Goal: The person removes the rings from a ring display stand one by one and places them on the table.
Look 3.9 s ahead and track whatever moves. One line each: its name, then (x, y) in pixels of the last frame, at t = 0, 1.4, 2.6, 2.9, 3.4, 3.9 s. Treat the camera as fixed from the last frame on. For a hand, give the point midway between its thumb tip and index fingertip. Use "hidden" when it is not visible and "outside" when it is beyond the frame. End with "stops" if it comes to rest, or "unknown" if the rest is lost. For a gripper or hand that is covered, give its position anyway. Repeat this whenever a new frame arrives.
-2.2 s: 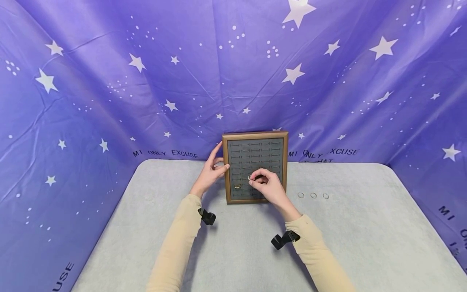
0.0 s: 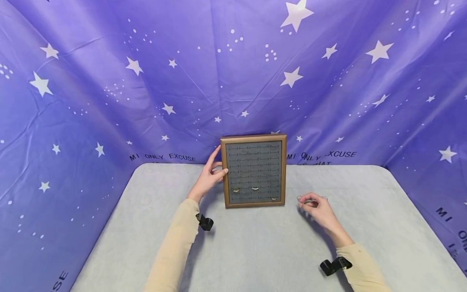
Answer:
right hand: (304, 205) (308, 209) (290, 203) (281, 204) (267, 204) (255, 196)

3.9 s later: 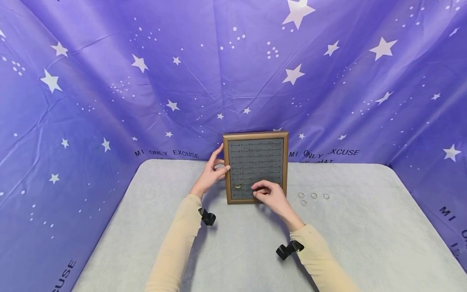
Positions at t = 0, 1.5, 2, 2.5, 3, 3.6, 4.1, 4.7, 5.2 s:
gold ring: (238, 187) (238, 188) (237, 191) (240, 193) (246, 193) (257, 196) (271, 198) (286, 197) (296, 197)
right hand: (257, 193) (240, 191) (240, 192) (241, 194) (250, 194) (262, 196) (275, 200) (290, 199) (301, 200)

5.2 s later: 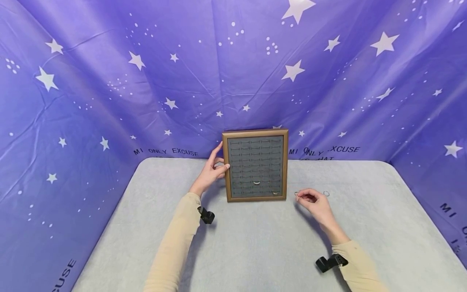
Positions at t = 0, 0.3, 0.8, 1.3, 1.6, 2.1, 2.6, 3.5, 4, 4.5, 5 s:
gold ring: (296, 195) (304, 195) (311, 198) (315, 201) stops
right hand: (301, 198) (309, 200) (317, 201) (321, 202) (321, 203) (321, 203) (321, 202) (308, 195) (289, 196) (273, 194) (263, 187)

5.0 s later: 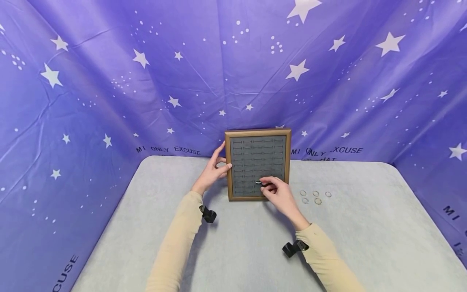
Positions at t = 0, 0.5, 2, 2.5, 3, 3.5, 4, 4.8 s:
bright silver ring: (258, 182) (258, 184) (267, 191) (275, 192) (286, 195) (306, 197) (320, 200) (332, 202)
right hand: (265, 186) (262, 187) (271, 194) (279, 196) (291, 200) (312, 200) (326, 204) (337, 205)

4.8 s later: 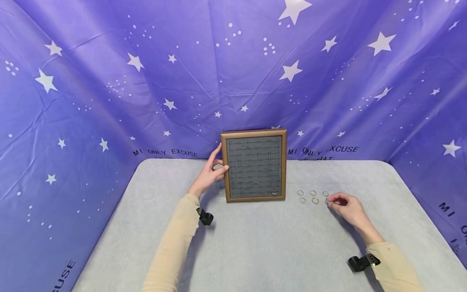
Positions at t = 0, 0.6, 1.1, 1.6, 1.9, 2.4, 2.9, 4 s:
right hand: (334, 204) (333, 204) (325, 202) (298, 196) (283, 196) (279, 197) stops

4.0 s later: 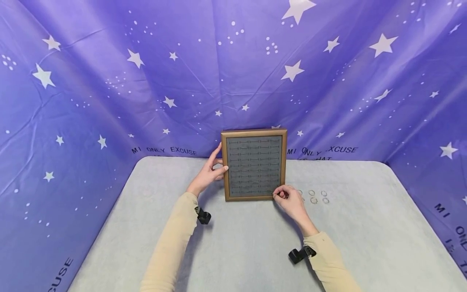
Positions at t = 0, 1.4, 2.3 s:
small metal ring: (275, 195) (293, 199) (302, 207)
right hand: (278, 196) (299, 204) (308, 210)

